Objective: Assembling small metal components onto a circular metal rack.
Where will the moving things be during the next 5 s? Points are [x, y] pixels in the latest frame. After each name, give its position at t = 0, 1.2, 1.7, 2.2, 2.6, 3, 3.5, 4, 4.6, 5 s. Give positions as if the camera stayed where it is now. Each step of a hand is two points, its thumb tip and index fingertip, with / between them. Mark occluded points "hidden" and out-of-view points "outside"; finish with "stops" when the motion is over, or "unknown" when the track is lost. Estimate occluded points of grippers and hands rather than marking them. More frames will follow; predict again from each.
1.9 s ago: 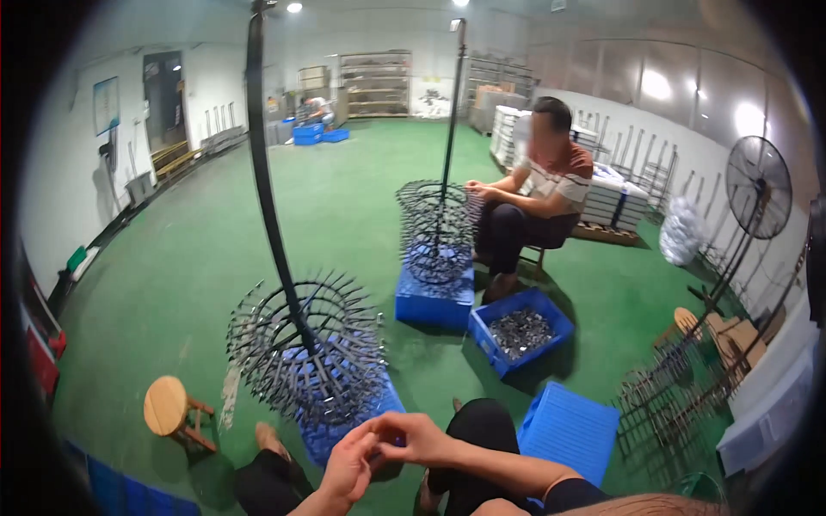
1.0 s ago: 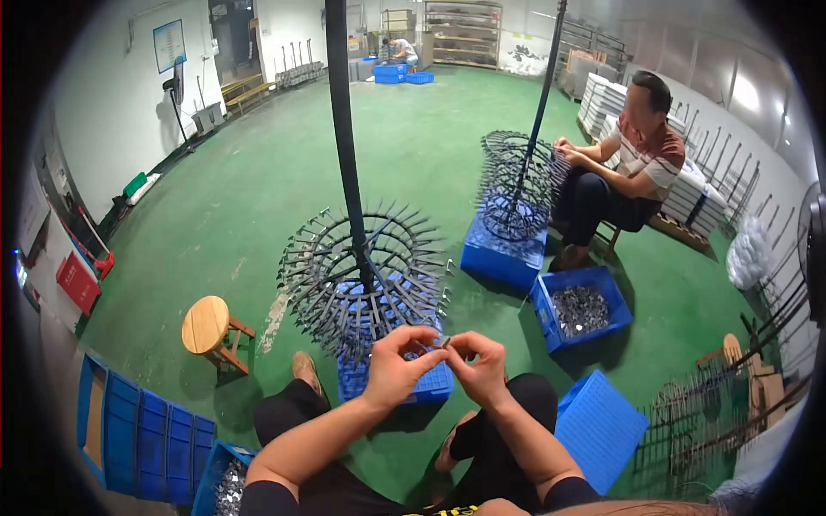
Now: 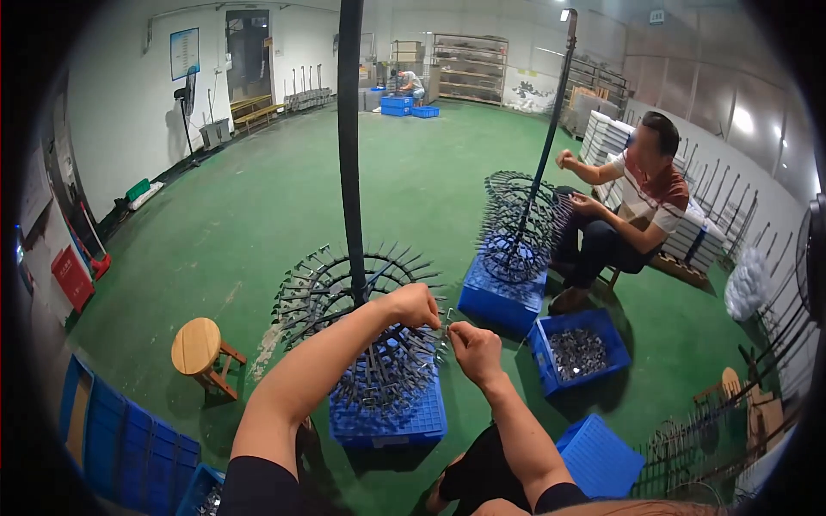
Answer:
handful of silver metal clips: hidden hidden hidden hidden hidden outside outside outside [228, 473] [313, 433]
left hand: [434, 329]/[429, 326] [435, 328]/[430, 329] [218, 442]/[222, 437] outside outside outside outside outside [200, 455]/[200, 448] [297, 414]/[299, 405]
right hand: [453, 335]/[454, 334] [458, 331]/[459, 331] [473, 351]/[471, 348] [384, 443]/[381, 447] [405, 440]/[402, 442] [408, 436]/[405, 437] [409, 432]/[405, 433] [414, 435]/[410, 436] [293, 490]/[278, 477] [336, 450]/[335, 440]

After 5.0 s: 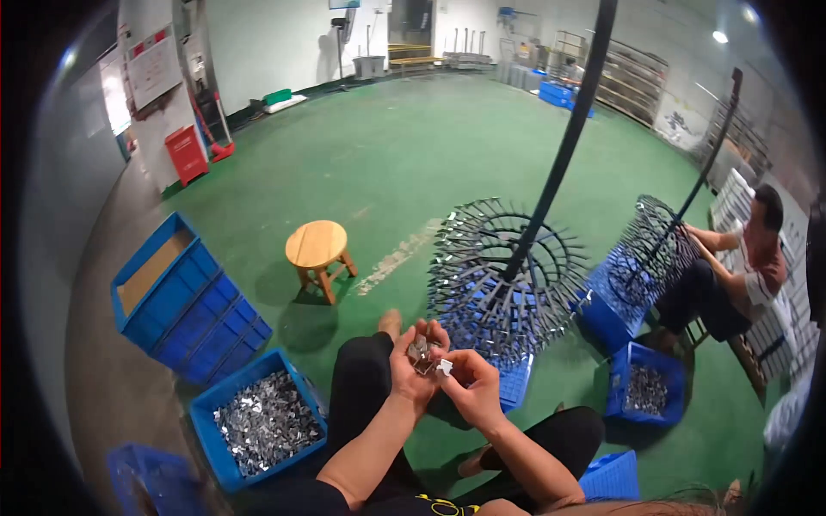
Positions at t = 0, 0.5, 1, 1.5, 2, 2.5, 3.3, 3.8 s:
handful of silver metal clips: [421, 353] [486, 375] [529, 328] hidden hidden hidden hidden [533, 327]
small silver metal clip: [444, 368] [515, 370] [568, 355] [565, 325] stops
left hand: [414, 331]/[420, 323] [501, 374]/[502, 371] [543, 336]/[540, 335] [551, 306]/[547, 301] [550, 309]/[547, 305] [549, 310]/[547, 306] [551, 309]/[549, 305] [564, 300]/[570, 315]
right hand: [440, 374]/[443, 365] [512, 377]/[512, 371] [564, 352]/[566, 354] [566, 334]/[565, 333] stops

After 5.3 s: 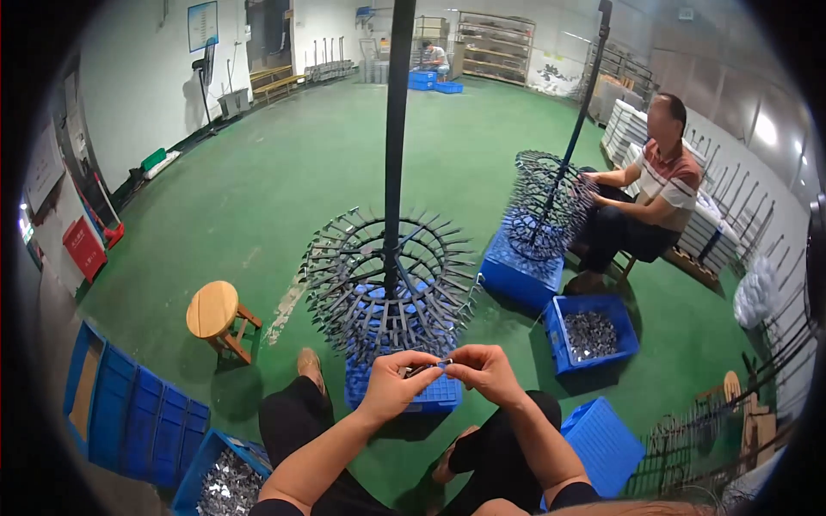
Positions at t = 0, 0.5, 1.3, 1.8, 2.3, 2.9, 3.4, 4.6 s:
small silver metal clip: [444, 362] [461, 333] [455, 323] stops
left hand: [438, 372]/[439, 364] [434, 309]/[435, 300] [435, 314]/[435, 309] stops
right hand: [450, 373]/[450, 371] [466, 340]/[469, 341] [458, 330]/[465, 334] stops

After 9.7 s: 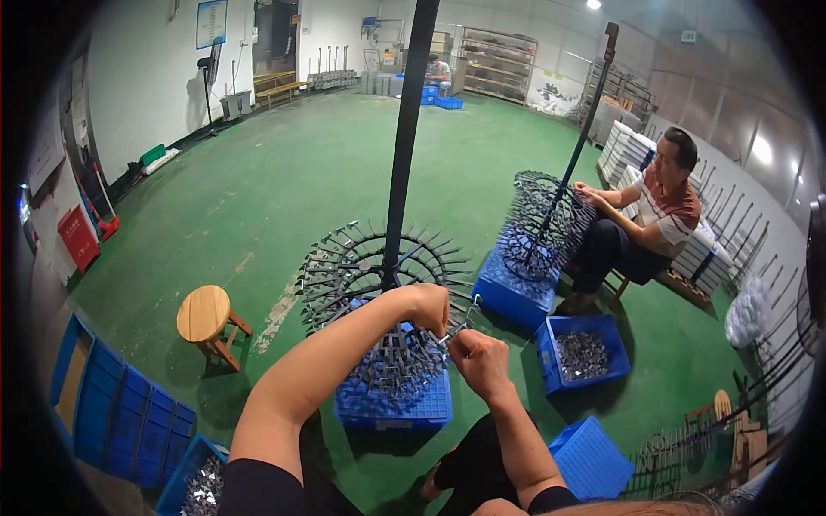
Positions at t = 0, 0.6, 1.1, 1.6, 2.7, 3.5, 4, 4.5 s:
handful of silver metal clips: hidden [400, 412] [394, 417] [399, 425] [395, 435] hidden hidden hidden
small silver metal clip: [445, 338] [430, 353] [430, 353] [430, 353] [430, 353] hidden hidden hidden
small silver metal clip: hidden hidden [414, 397] [414, 406] [414, 408] [435, 375] [429, 359] [431, 355]
left hand: [435, 337]/[434, 333] [392, 364]/[428, 380] [395, 378]/[422, 388] [410, 397]/[418, 390] [398, 403]/[410, 402] [421, 367]/[418, 365] [418, 336]/[417, 332] [417, 340]/[419, 337]
right hand: [454, 344]/[464, 352] [428, 394]/[424, 387] [426, 403]/[423, 399] [426, 409]/[426, 410] [421, 416]/[418, 409] [439, 385]/[446, 390] [436, 367]/[442, 376] [436, 362]/[441, 371]

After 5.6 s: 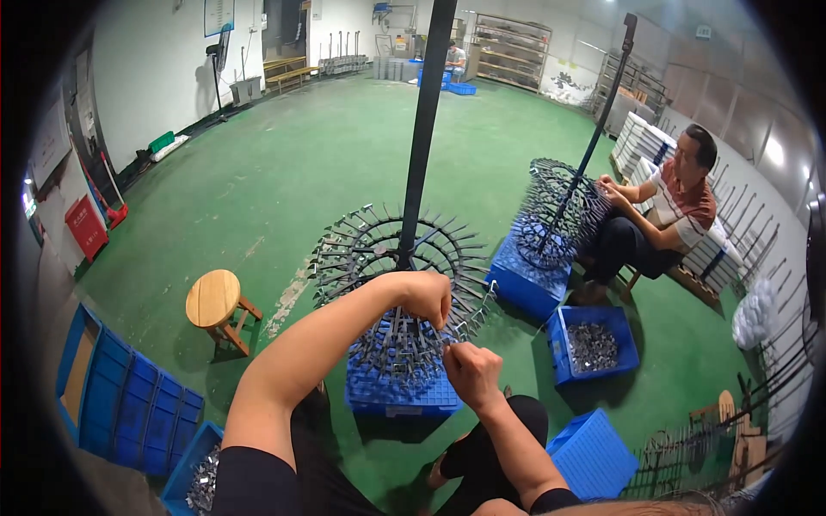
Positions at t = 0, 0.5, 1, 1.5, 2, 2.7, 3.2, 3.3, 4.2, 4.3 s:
small silver metal clip: hidden hidden hidden hidden hidden [413, 378] [407, 383] [412, 382] [426, 358] [426, 355]
right hand: [451, 348]/[459, 360] [451, 347]/[457, 359] [451, 350]/[459, 361] [452, 349]/[461, 360] [452, 348]/[462, 359] [429, 381]/[431, 379] [414, 396]/[415, 395] [417, 395]/[417, 394] [432, 372]/[440, 379] [431, 367]/[441, 375]

